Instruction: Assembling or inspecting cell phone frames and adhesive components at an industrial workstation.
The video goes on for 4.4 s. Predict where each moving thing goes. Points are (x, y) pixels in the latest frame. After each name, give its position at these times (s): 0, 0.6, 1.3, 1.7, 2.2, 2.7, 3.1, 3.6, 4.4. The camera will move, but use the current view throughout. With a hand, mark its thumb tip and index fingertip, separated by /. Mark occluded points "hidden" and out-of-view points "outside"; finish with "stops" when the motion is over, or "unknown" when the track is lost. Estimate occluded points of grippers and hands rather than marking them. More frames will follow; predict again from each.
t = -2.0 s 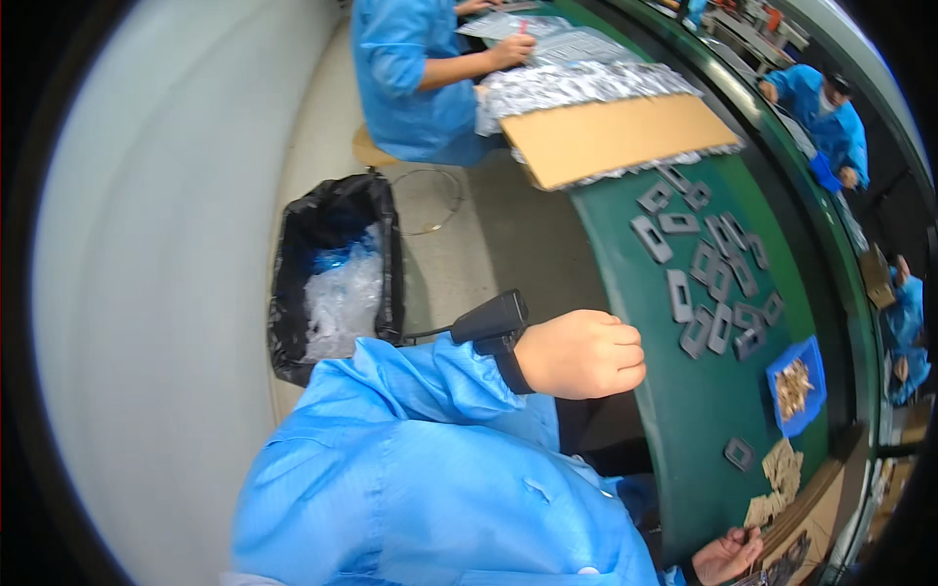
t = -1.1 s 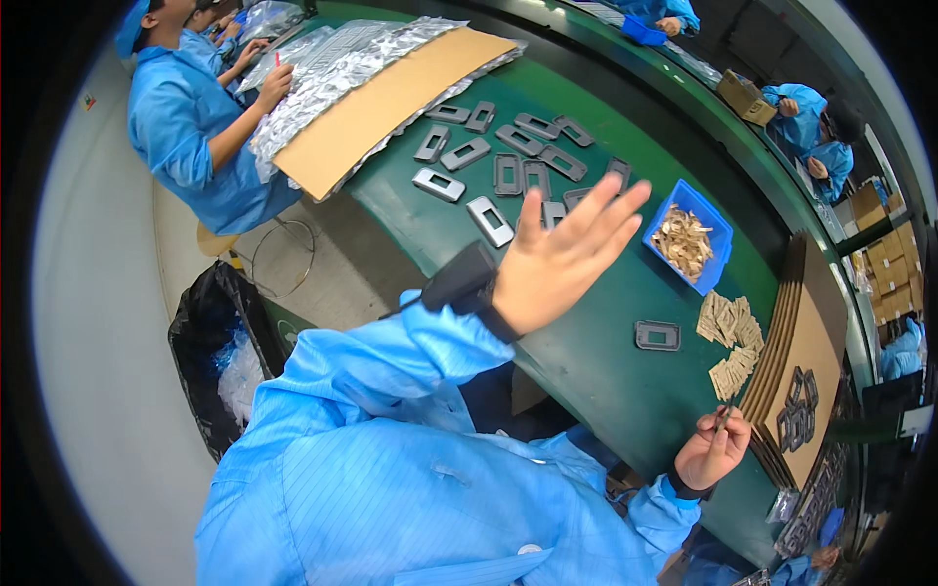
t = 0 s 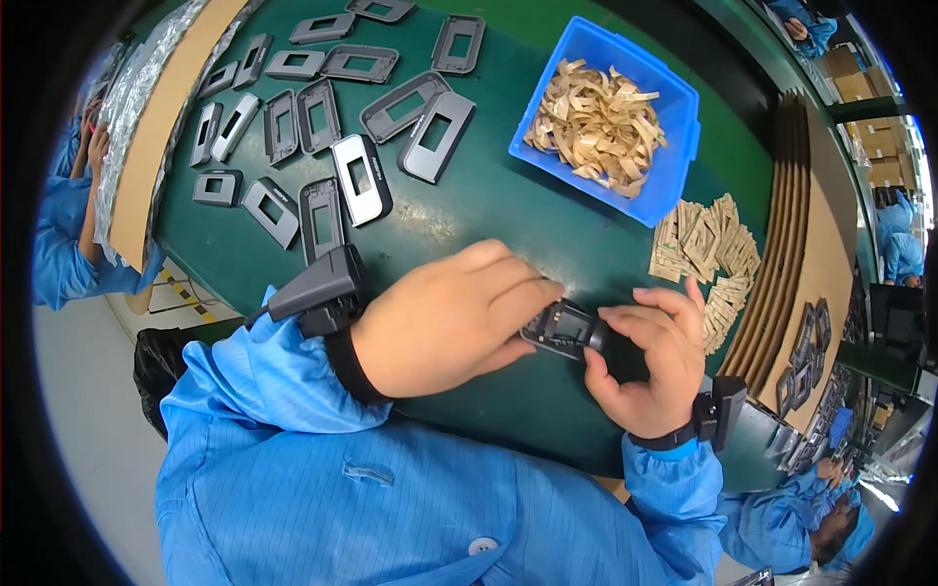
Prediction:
dark gray phone frame: (560, 330) (559, 331) (560, 330) (558, 329) (560, 330) (565, 307) (565, 303) (577, 315) (575, 309)
left hand: (520, 347)/(557, 289) (510, 358)/(548, 321) (513, 360)/(550, 316) (510, 356)/(544, 320) (508, 352)/(533, 334) (526, 289)/(547, 289) (518, 263)/(529, 250) (556, 292)/(569, 279) (572, 267)/(578, 253)
right hand: (600, 349)/(615, 325) (595, 354)/(606, 328) (594, 360)/(601, 326) (583, 364)/(601, 330) (591, 366)/(600, 330) (607, 335)/(622, 318) (597, 339)/(606, 338) (608, 316)/(613, 316) (607, 285)/(606, 299)

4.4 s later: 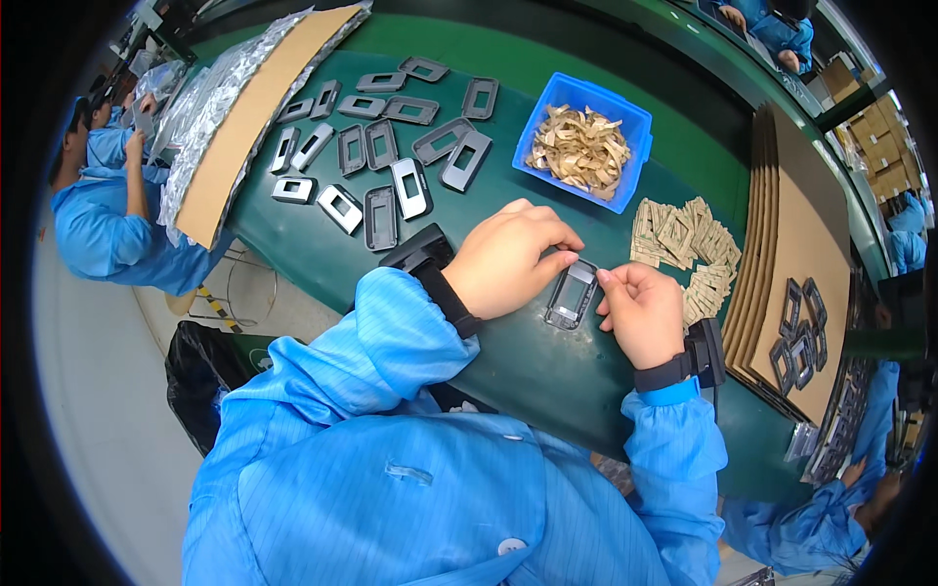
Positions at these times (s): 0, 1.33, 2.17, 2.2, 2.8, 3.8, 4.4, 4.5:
dark gray phone frame: (572, 293) hidden (664, 264) (662, 261) (649, 244) (667, 241) (669, 275) (671, 278)
left hand: (565, 256)/(570, 247) (593, 256)/(587, 226) (668, 253)/(687, 244) (655, 246)/(675, 235) (641, 233)/(644, 212) (590, 145)/(589, 135) (653, 271)/(673, 242) (651, 275)/(671, 251)
right hand: (598, 276)/(600, 290) (618, 247)/(633, 255) (700, 262)/(696, 252) (686, 264)/(687, 252) (635, 295)/(662, 274) (653, 274)/(680, 249) (674, 276)/(670, 267) (675, 278)/(673, 268)

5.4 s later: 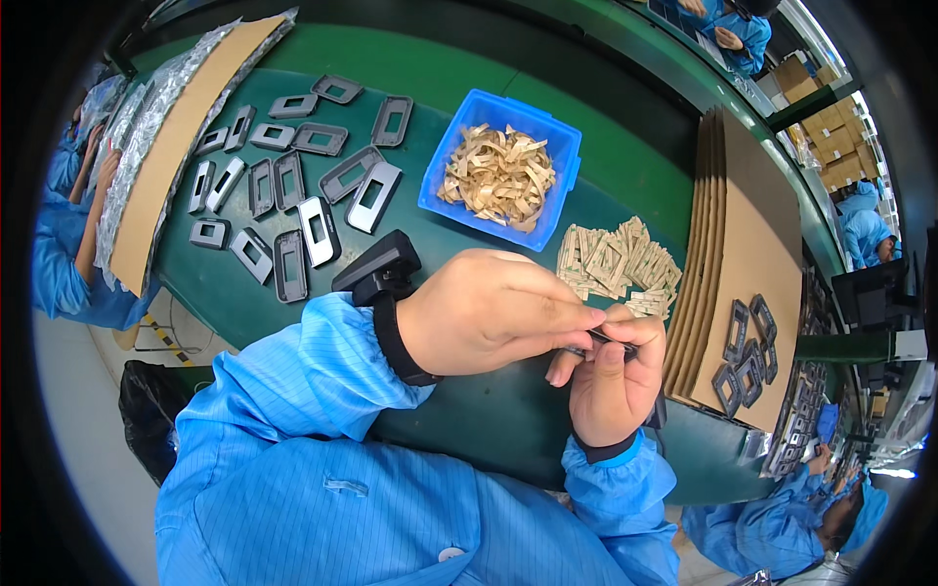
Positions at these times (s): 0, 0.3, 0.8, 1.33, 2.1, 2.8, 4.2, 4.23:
dark gray phone frame: (601, 343) (600, 345) (575, 335) (574, 325) (563, 302) (579, 317) (582, 288) (583, 289)
left hand: (566, 346)/(598, 316) (568, 339)/(596, 318) (564, 315)/(582, 304) (550, 306)/(560, 296) (564, 286)/(527, 294) (581, 291)/(576, 276) (567, 319)/(577, 305) (569, 326)/(580, 312)
right hand: (612, 345)/(609, 330) (613, 343)/(608, 328) (628, 318)/(596, 312) (635, 311)/(594, 296) (567, 328)/(583, 286) (618, 311)/(597, 293) (574, 342)/(604, 291) (574, 342)/(605, 292)

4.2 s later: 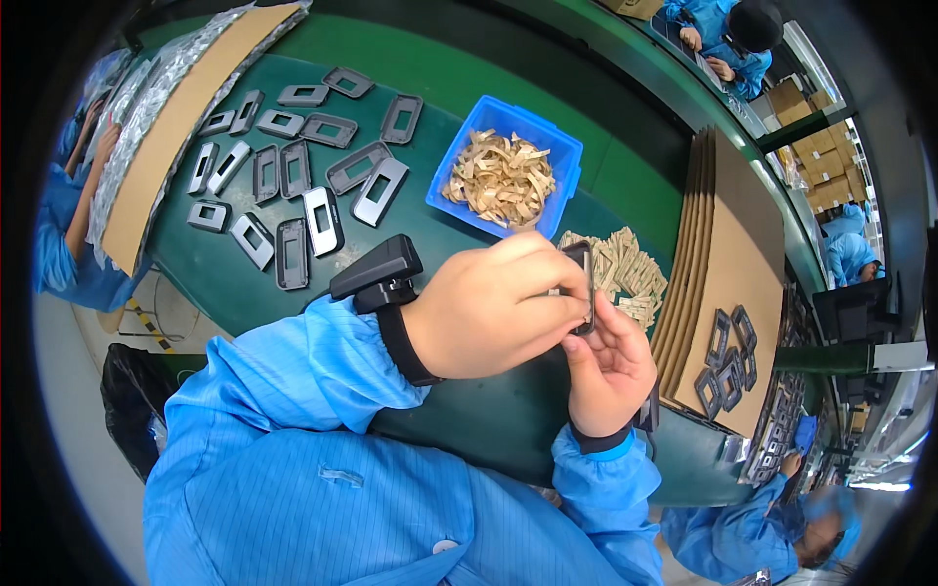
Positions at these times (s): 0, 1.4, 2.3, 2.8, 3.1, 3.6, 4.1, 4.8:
dark gray phone frame: (579, 290) (593, 294) (589, 330) (588, 329) (577, 318) (565, 318) (553, 338) (749, 346)
left hand: (564, 325)/(577, 311) (488, 169)/(489, 162) (563, 320)/(587, 298) (561, 316)/(583, 299) (552, 302)/(566, 295) (558, 307)/(533, 298) (564, 326)/(517, 309) (546, 224)/(557, 214)
right hand: (568, 341)/(598, 294) (615, 318)/(622, 283) (609, 325)/(609, 316) (616, 325)/(609, 315) (625, 311)/(604, 293) (616, 318)/(584, 293) (601, 326)/(569, 302) (769, 347)/(772, 351)

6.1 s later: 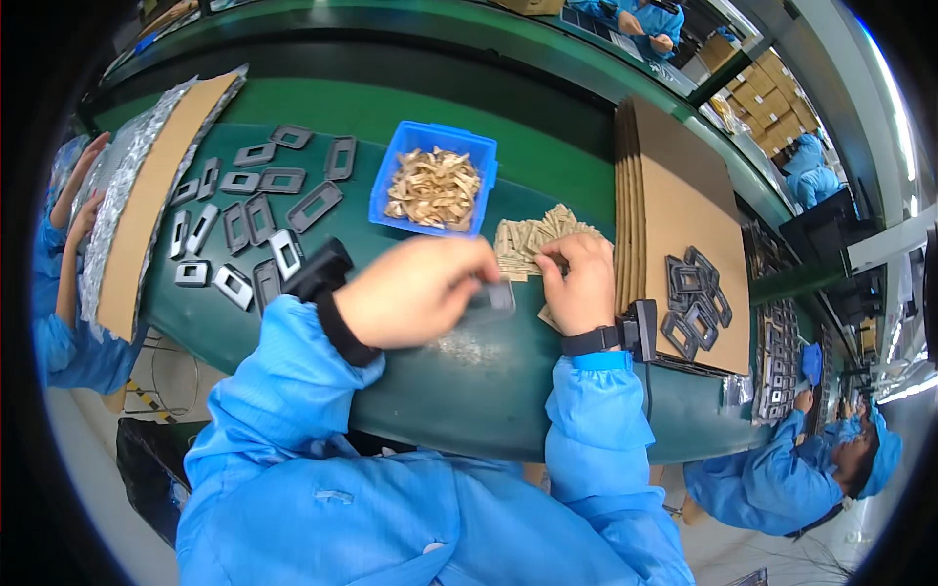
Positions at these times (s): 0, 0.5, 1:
silver-gray phone frame: (484, 297) (502, 319) (495, 318)
left hand: (471, 284)/(486, 274) (502, 302)/(510, 290) (491, 253)/(499, 226)
right hand: (547, 261)/(549, 254) (558, 254)/(556, 252) (527, 291)/(524, 272)

